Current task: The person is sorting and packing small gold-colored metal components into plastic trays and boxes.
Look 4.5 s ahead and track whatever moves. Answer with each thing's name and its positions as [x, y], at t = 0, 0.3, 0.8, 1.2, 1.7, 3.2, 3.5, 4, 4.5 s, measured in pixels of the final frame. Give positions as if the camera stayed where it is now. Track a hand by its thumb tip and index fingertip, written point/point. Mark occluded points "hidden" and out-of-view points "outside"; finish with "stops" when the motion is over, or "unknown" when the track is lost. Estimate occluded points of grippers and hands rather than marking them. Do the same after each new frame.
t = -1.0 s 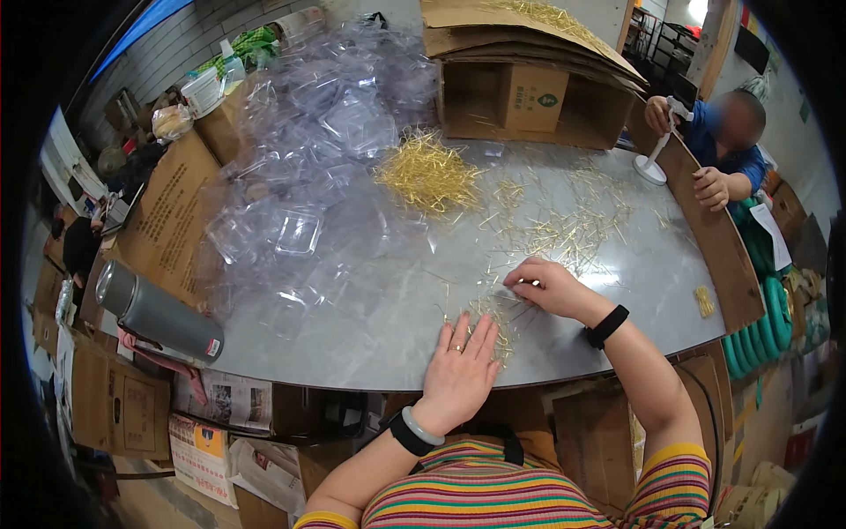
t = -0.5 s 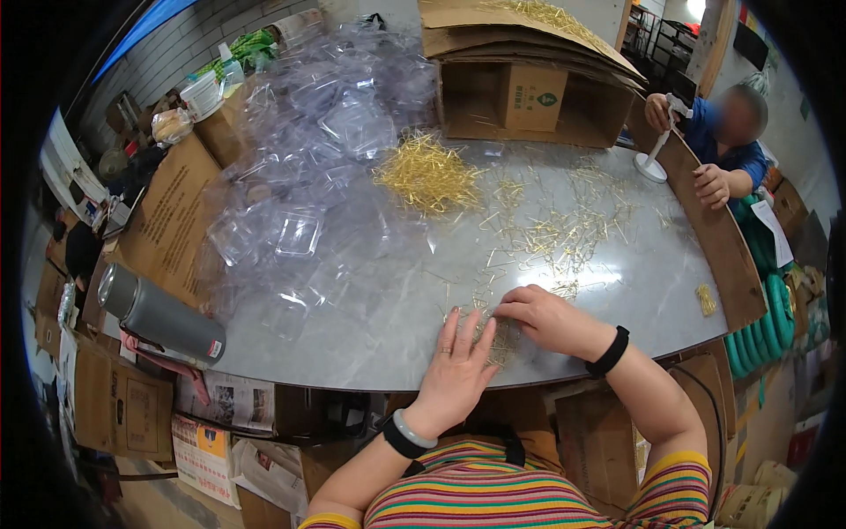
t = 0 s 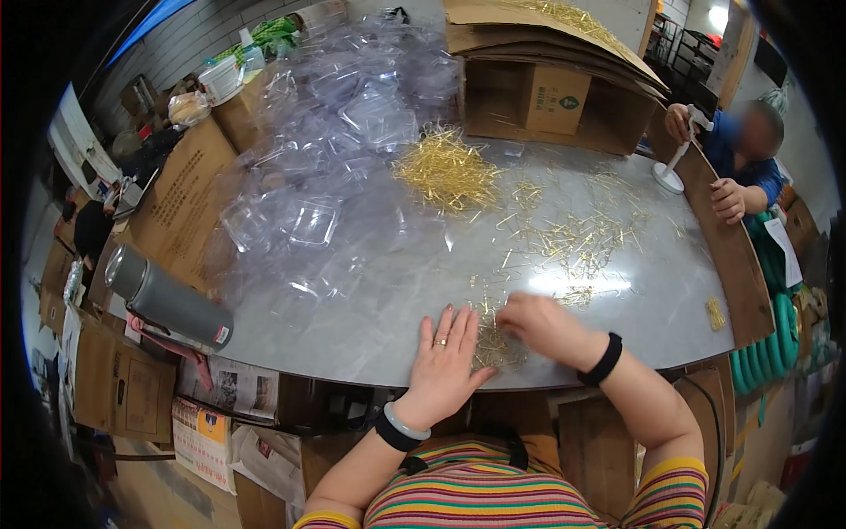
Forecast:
left hand: [490, 370]/[471, 315] [492, 366]/[476, 320] [493, 368]/[476, 314] [485, 372]/[475, 323] [481, 368]/[487, 320] [477, 368]/[485, 325] [485, 363]/[488, 321] [493, 369]/[501, 329] [477, 377]/[484, 320]
right hand: [512, 324]/[504, 311] [503, 304]/[495, 299] [517, 333]/[498, 317] [532, 379]/[540, 321] [499, 376]/[500, 336] [500, 368]/[491, 335] [510, 366]/[512, 326] [520, 367]/[519, 328] [502, 371]/[499, 340]

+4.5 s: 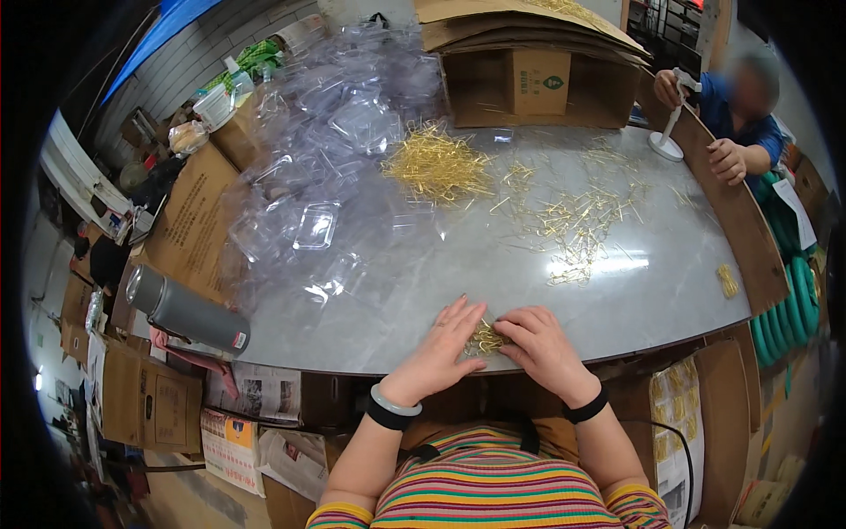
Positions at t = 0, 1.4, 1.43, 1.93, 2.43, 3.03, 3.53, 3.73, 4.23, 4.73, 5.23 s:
small bunch of gold metal pins: [486, 339] [493, 333] [493, 333] [500, 339] [512, 340] [505, 338] [495, 341] [495, 343] [500, 337] stops
left hand: [482, 361]/[483, 304] [476, 339]/[483, 313] [481, 339]/[489, 312] [500, 362]/[497, 310] [503, 358]/[510, 314] [496, 356]/[499, 301] [493, 357]/[493, 302] [491, 358]/[496, 304] [494, 356]/[501, 308] stops
right hand: [506, 354]/[499, 323] [506, 347]/[503, 315] [506, 348]/[502, 315] [508, 354]/[502, 321] [519, 350]/[519, 293] [497, 355]/[513, 300] [495, 368]/[502, 342] [486, 375]/[490, 364] [509, 353]/[512, 343] [525, 339]/[527, 299] [511, 361]/[515, 321]

